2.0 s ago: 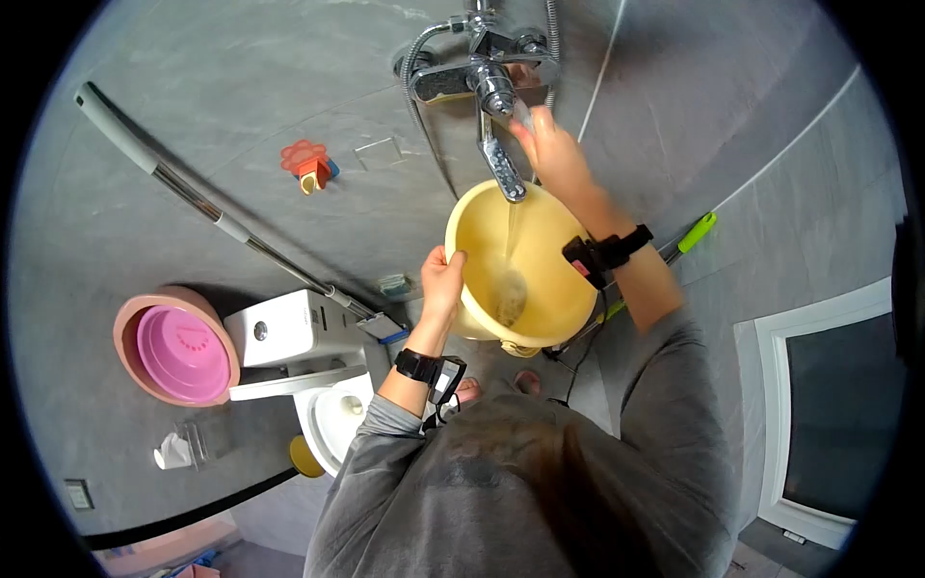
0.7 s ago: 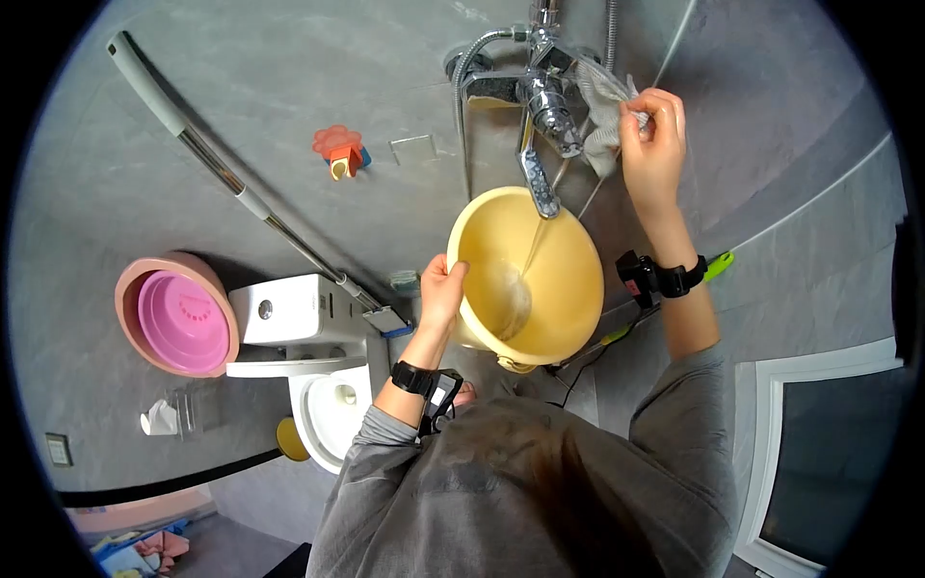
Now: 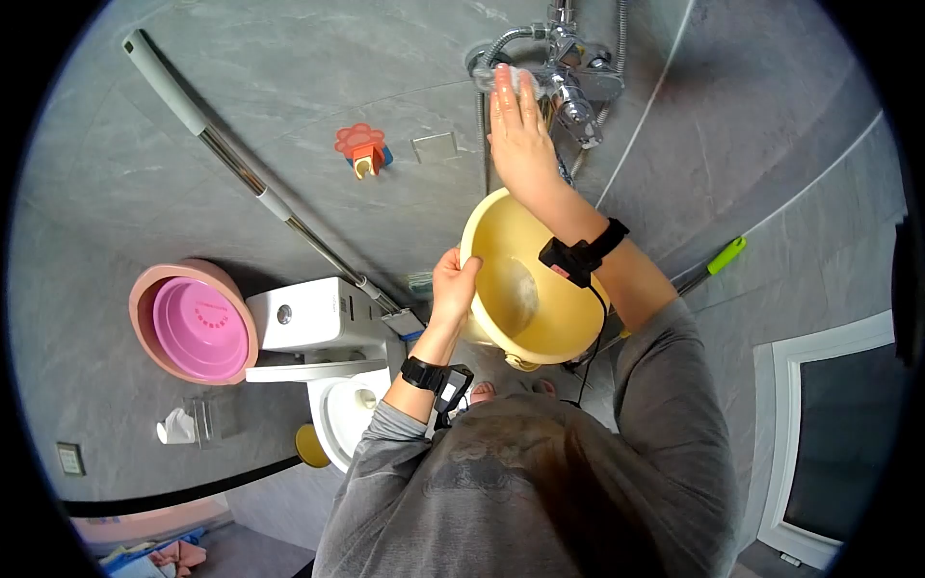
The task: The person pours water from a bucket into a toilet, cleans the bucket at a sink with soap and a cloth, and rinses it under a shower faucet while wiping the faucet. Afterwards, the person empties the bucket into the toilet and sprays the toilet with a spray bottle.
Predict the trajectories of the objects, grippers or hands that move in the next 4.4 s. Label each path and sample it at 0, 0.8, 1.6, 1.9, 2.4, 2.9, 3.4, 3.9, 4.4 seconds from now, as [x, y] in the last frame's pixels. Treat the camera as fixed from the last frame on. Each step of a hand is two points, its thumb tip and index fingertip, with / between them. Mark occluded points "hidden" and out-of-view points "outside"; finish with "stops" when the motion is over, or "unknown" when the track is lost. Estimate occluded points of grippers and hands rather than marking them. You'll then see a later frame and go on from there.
small gray cloth: [517, 82] [522, 143] [552, 246] [537, 230] [539, 251] [547, 257] [542, 255] [543, 247] [561, 249]
left hand: [478, 254]/[476, 258] [472, 258]/[470, 262] [491, 267]/[491, 269] [492, 265]/[494, 266] [489, 268]/[489, 270] [487, 272]/[487, 275] stops
right hand: [506, 119]/[501, 85] [510, 190]/[530, 137] [560, 227]/[558, 214] [552, 215]/[551, 211] [539, 237]/[539, 226] [544, 236]/[539, 230] [543, 246]/[539, 242] [535, 234]/[530, 239] [548, 229]/[551, 234]

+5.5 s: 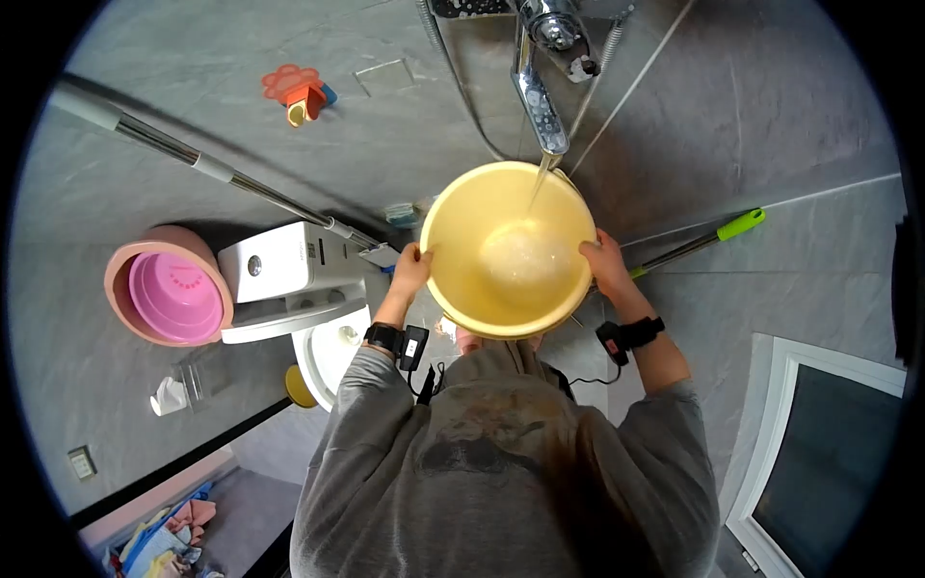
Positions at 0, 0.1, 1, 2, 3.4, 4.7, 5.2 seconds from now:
yellow plastic bucket: [509, 250] [510, 236] [529, 248] [528, 255] [373, 388] [363, 379] [372, 372]
chrome faucet lever: [575, 59] [575, 59] [583, 70] [547, 47] stops
left hand: [434, 251]/[432, 250] [431, 231]/[430, 231] [628, 99]/[652, 57] outside/[554, 50] [376, 421]/[372, 416] [377, 412]/[385, 411] [393, 403]/[402, 400]
right hand: [586, 246]/[581, 230] [583, 230]/[583, 217] [600, 246]/[598, 227] [595, 260]/[590, 242] [387, 379]/[396, 376] [320, 383]/[329, 381] [317, 389]/[325, 391]

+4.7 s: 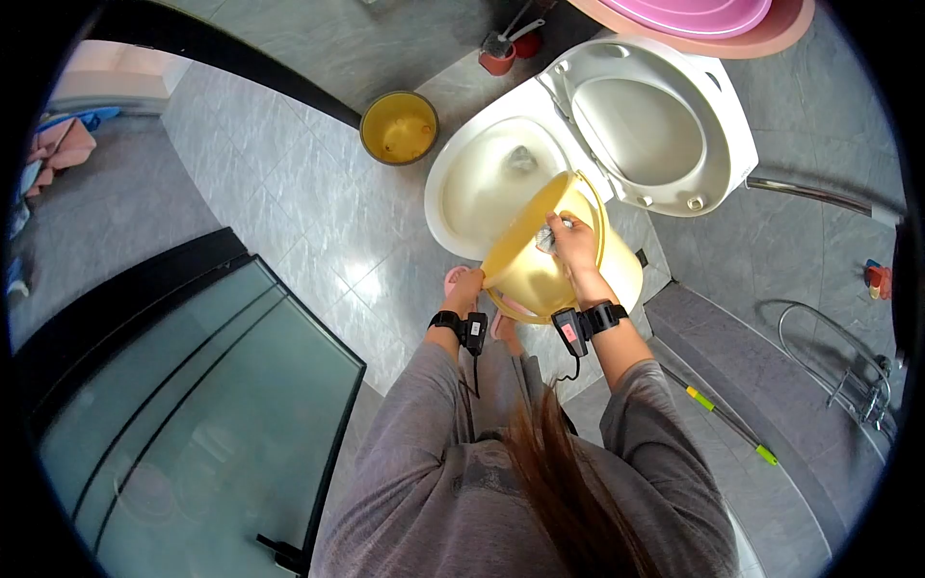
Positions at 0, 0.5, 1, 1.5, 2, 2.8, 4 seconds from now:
yellow plastic bucket: [561, 253] [560, 252] [565, 267] [695, 358] [757, 382] [773, 372] [768, 348]
small gray cloth: [548, 238] [542, 239] [594, 286] [706, 373] [767, 431] hidden [790, 352]
left hand: [480, 270]/[485, 277] [477, 268]/[482, 272] [487, 276]/[490, 280] [679, 329]/[667, 326] [750, 363]/[751, 357] [784, 335]/[781, 333] [775, 319]/[772, 312]
right hand: [549, 209]/[548, 215] [544, 212]/[541, 221] [584, 275]/[584, 272] [701, 398]/[701, 385] [776, 424]/[774, 420] [850, 389]/[861, 398] [801, 348]/[796, 339]

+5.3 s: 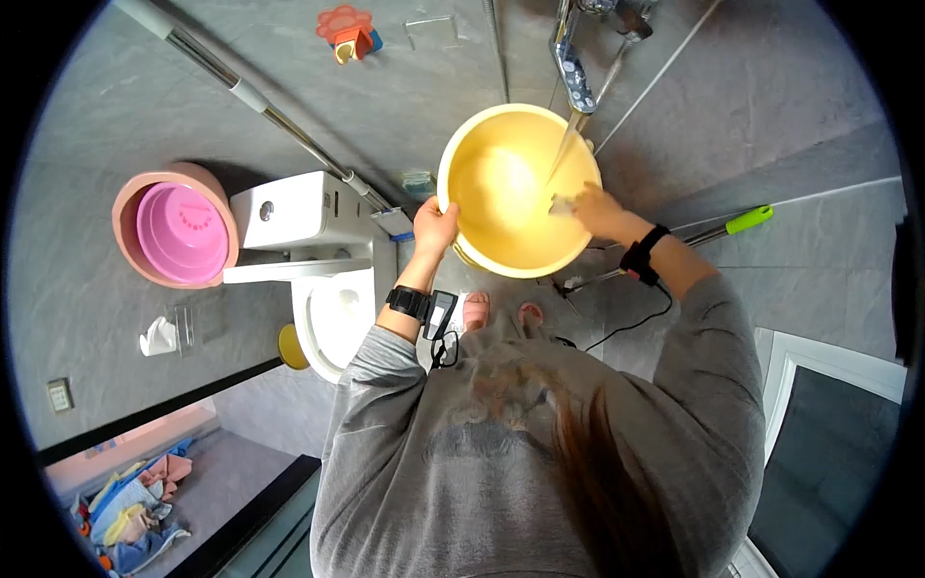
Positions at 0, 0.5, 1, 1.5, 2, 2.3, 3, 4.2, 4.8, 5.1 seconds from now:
yellow plastic bucket: [519, 191] [528, 221] [543, 227] [555, 202] [527, 198] [521, 206] [538, 200] [514, 203] [527, 229] [532, 231]
small gray cloth: [564, 207] [552, 166] [549, 160] [555, 175] [562, 191] [528, 155] [500, 247] [574, 209] [587, 237] [584, 224]
left hand: [452, 199]/[453, 198] [469, 211]/[466, 206] [490, 222]/[486, 217] [488, 189]/[497, 199] [468, 196]/[470, 203] [459, 206]/[462, 212] [470, 206]/[475, 211] [448, 213]/[455, 215] [456, 226]/[462, 228] [463, 233]/[470, 237]
right hand: [585, 218]/[571, 204] [557, 152]/[561, 154] [541, 145]/[541, 146] [501, 254]/[505, 256] [569, 187]/[562, 176] [552, 146]/[541, 138] [506, 248]/[495, 245] [584, 223]/[591, 213] [591, 236]/[588, 227] [592, 229]/[594, 224]

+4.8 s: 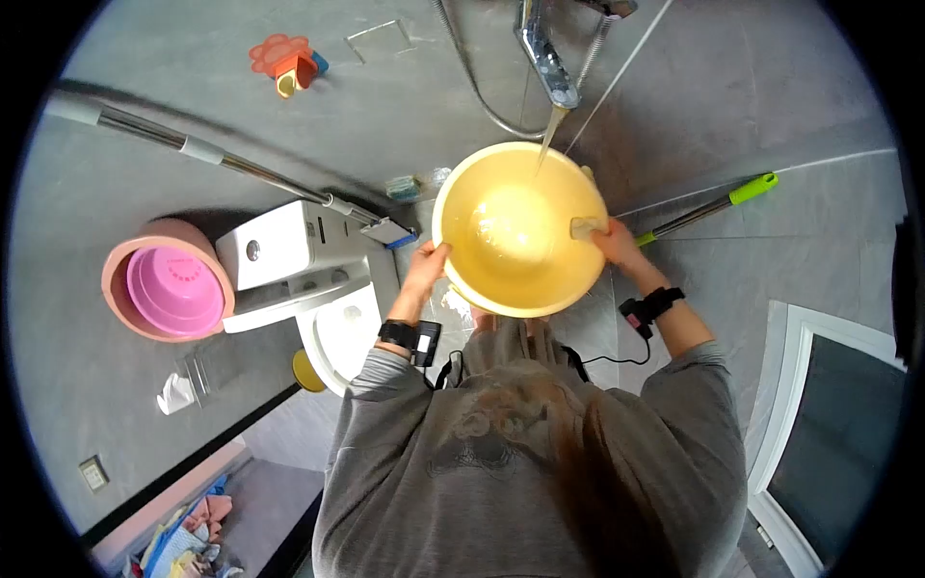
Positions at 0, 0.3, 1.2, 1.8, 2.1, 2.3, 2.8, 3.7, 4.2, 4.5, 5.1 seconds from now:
yellow plastic bucket: [520, 230] [526, 228] [525, 223] [526, 202] [546, 212] [553, 230] [552, 225] [507, 206] [503, 203] [485, 202] [455, 231]
small gray cloth: [585, 227] [580, 212] [534, 228] [540, 234] [567, 230] [569, 229] [573, 227] [565, 214] [587, 213] [622, 81] outside
chrome faucet lever: [614, 6] [614, 6] [614, 6] [614, 6] [614, 6] [614, 6] [614, 6] [614, 6] [614, 6] [614, 6] outside
left hand: [446, 240]/[452, 239] [455, 243]/[462, 245] [479, 179]/[499, 181] [531, 177]/[531, 178] [561, 179]/[561, 183] [541, 150]/[548, 153] [542, 118]/[561, 143] [440, 210]/[441, 202] [458, 190]/[457, 174] [450, 198]/[446, 180] [414, 233]/[414, 219]
right hand: [589, 225]/[584, 215] [590, 217]/[591, 209] [542, 224]/[546, 210] [553, 242]/[564, 220] [577, 245]/[589, 225] [579, 246]/[589, 230] [586, 231]/[592, 224] [580, 208]/[580, 206] [604, 200]/[605, 213] [649, 103]/[668, 93] outside

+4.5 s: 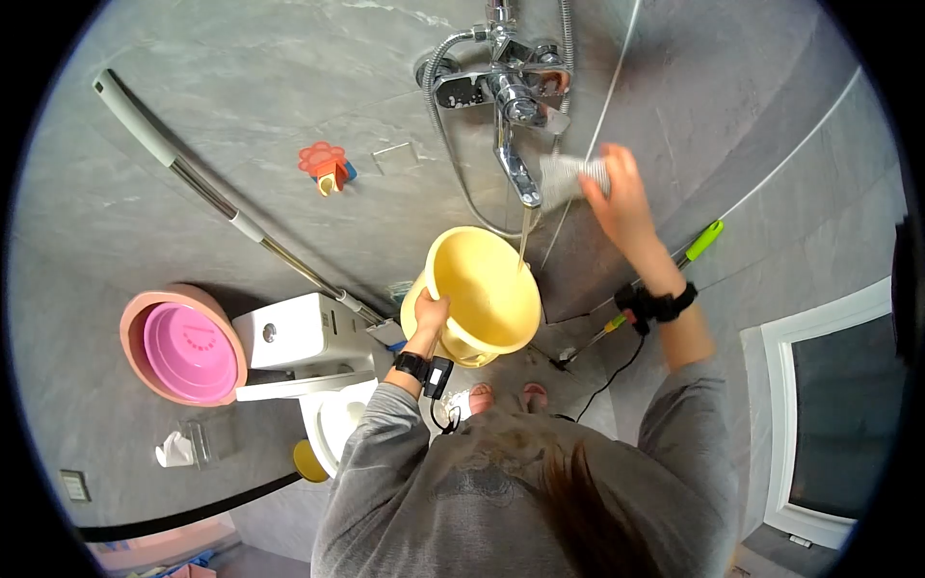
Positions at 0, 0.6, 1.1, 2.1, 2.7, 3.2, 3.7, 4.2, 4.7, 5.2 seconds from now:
yellow plastic bucket: [477, 295] [452, 320] [433, 350] [454, 352] [450, 350] [429, 389] [370, 495] [342, 499] [324, 502] [320, 497]
small gray cloth: [568, 178] [482, 128] [495, 133] [494, 159] [509, 180] [520, 183] [520, 183] hidden hidden hidden
chrome faucet lever: [545, 117] [520, 119] [523, 118] [527, 116] [527, 116] hidden hidden hidden hidden hidden
left hand: [447, 292]/[444, 277] [417, 322]/[417, 310] [400, 348]/[400, 336] [423, 359]/[421, 347] [415, 359]/[413, 346] [391, 411]/[389, 401] [353, 506]/[350, 504] [326, 499]/[332, 506] [313, 475]/[315, 482] [314, 463]/[318, 467]
right hand: [588, 190]/[601, 179] [493, 117]/[516, 119] [512, 106]/[539, 104] [500, 141]/[525, 143] [510, 167]/[526, 158] [476, 329]/[478, 308] [405, 512]/[396, 502] [362, 501]/[363, 492] [344, 482]/[347, 476] [347, 476]/[353, 476]

